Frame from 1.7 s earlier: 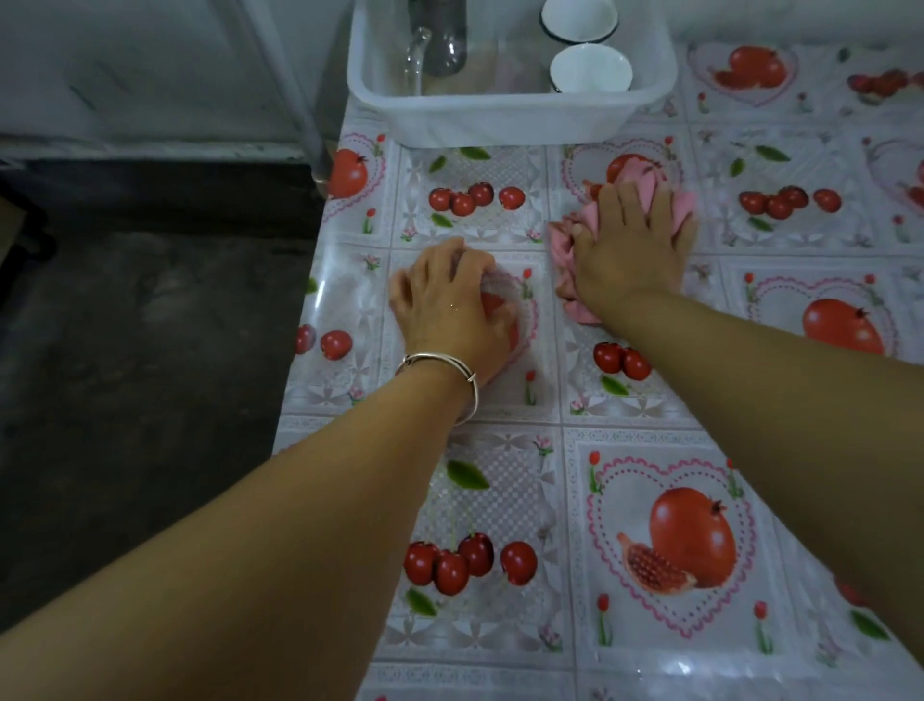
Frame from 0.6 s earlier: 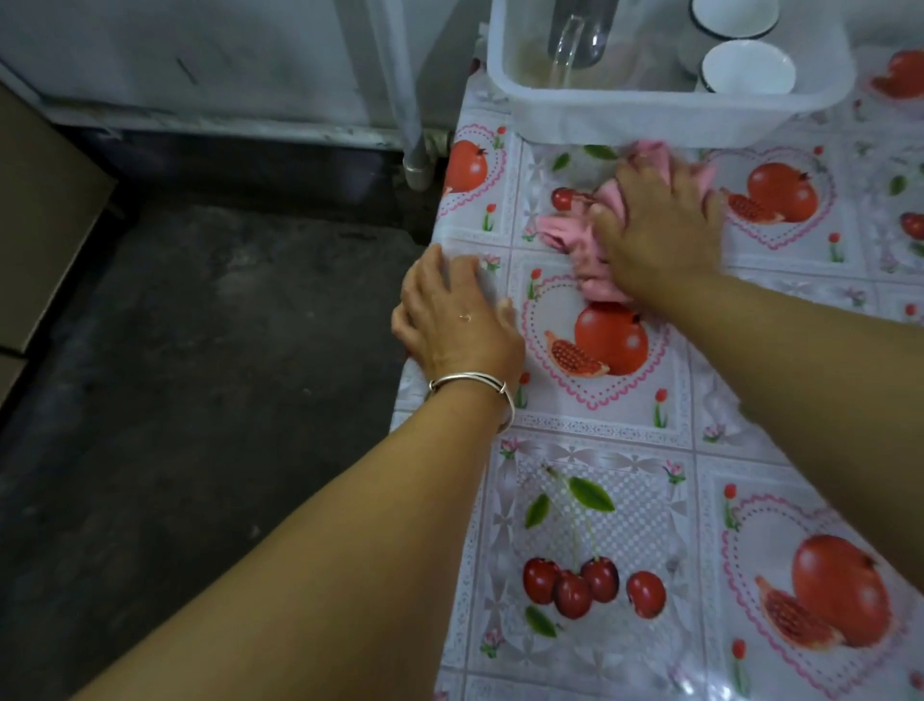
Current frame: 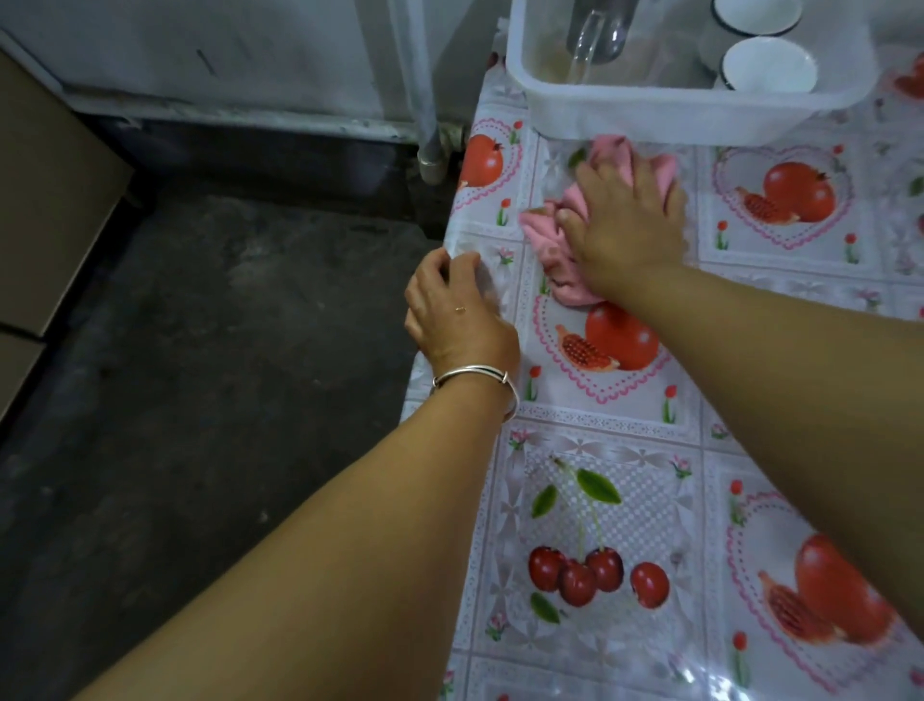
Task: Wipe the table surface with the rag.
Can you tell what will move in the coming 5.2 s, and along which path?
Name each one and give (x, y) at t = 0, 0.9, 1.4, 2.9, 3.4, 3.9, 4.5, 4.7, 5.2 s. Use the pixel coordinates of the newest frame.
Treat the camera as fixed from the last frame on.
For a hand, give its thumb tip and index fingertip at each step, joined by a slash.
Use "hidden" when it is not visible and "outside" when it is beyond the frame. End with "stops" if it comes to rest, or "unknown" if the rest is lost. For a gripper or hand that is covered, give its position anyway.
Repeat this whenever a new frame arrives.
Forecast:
pink rag: (596, 220) (556, 313) (584, 372) (461, 608) (537, 656) outside outside outside outside
left hand: (481, 300)/(481, 259) (418, 341)/(417, 326) (408, 437)/(408, 397) (397, 564)/(425, 510) (430, 580)/(438, 531) (439, 617)/(472, 563) (377, 663)/(416, 605) (351, 650)/(391, 596) (433, 680)/(454, 617)
right hand: (566, 206)/(581, 159) (522, 304)/(536, 247) (550, 375)/(563, 306) (386, 678)/(395, 562) outside/(480, 581) outside/(568, 644) outside/(543, 669) outside outside/(470, 654)

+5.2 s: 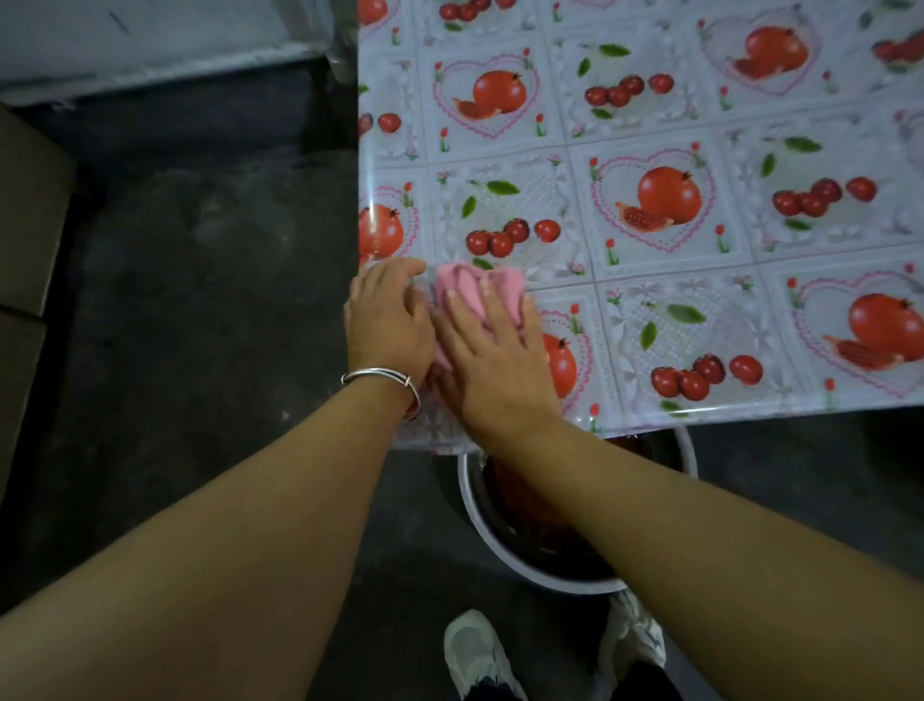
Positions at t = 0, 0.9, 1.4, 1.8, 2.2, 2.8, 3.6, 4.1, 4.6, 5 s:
pink rag: (476, 315) (751, 288) (709, 241) (652, 181) (709, 137) (675, 113) (857, 44) (853, 51) (875, 92) outside
left hand: (411, 283)/(420, 267) (614, 277)/(625, 214) (620, 233)/(630, 203) (612, 173)/(593, 158) (566, 165)/(570, 131) (604, 121)/(606, 102) (768, 65)/(763, 49) (761, 96)/(774, 64) (812, 95)/(798, 93) (753, 132)/(768, 110)
right hand: (434, 355)/(441, 301) (731, 319)/(721, 257) (700, 270)/(682, 221) (630, 215)/(610, 190) (661, 149)/(667, 112) (642, 131)/(634, 115) (846, 53)/(831, 6) (833, 79)/(805, 71) (838, 117)/(808, 106) outside

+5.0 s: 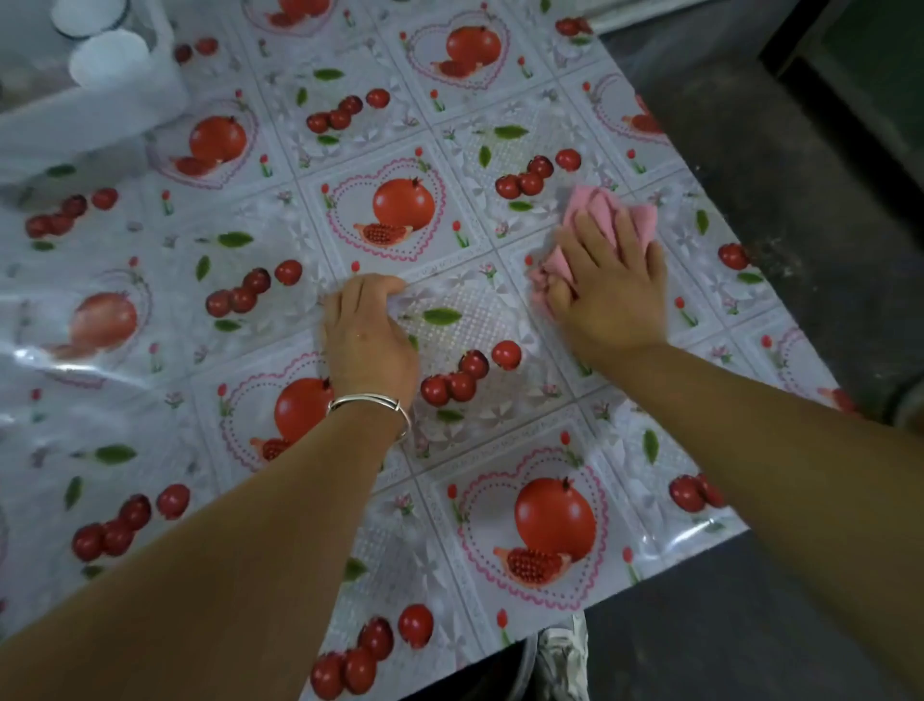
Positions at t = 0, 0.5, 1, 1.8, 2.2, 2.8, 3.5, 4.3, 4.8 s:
pink rag: (595, 249) (582, 297) (497, 355) (703, 344) (595, 419) (555, 461) (520, 394) (390, 501) (503, 587)
left hand: (375, 326)/(395, 288) (391, 333)/(408, 304) (422, 338)/(438, 311) (461, 350)/(479, 328) (511, 368)/(522, 348) (502, 381)/(523, 360) (360, 381)/(383, 359) (300, 489)/(328, 458) (383, 599)/(411, 529)
right hand: (552, 268)/(562, 222) (552, 325)/(545, 258) (482, 412)/(464, 354) (651, 359)/(668, 305) (572, 473)/(558, 391) (522, 528)/(513, 456) (479, 439)/(486, 365) (391, 572)/(354, 520) (505, 605)/(479, 555)

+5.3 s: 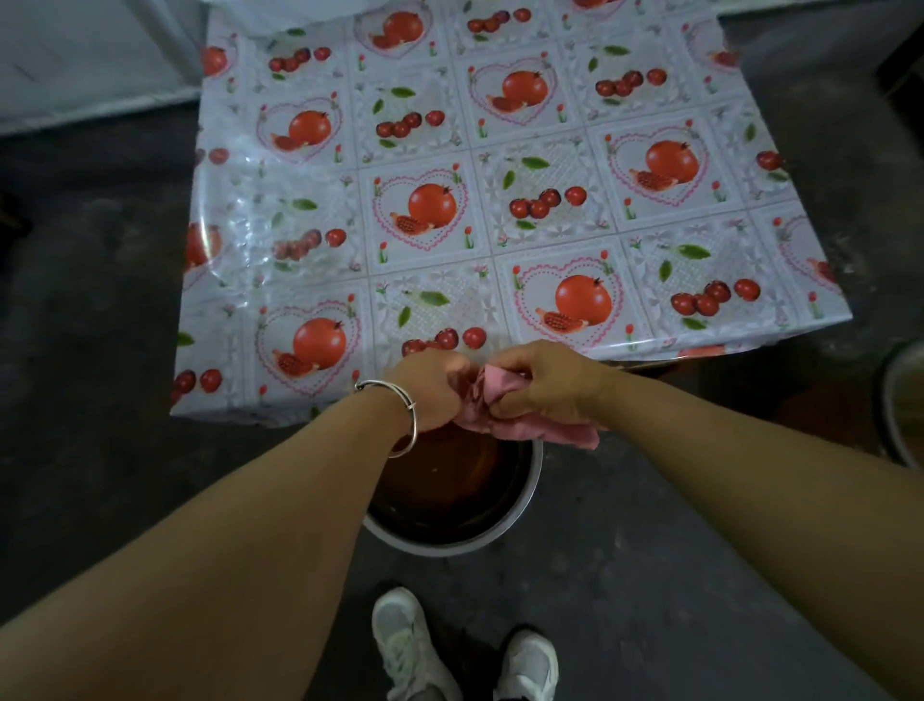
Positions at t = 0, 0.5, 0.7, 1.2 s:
pink rag: (508, 405) (459, 476) (449, 471) (440, 452)
left hand: (469, 394)/(473, 385) (420, 442)/(439, 423) (408, 447)/(427, 424) (406, 440)/(422, 418)
right hand: (493, 413)/(485, 397) (453, 450)/(455, 442) (449, 440)/(457, 437) (462, 435)/(455, 430)

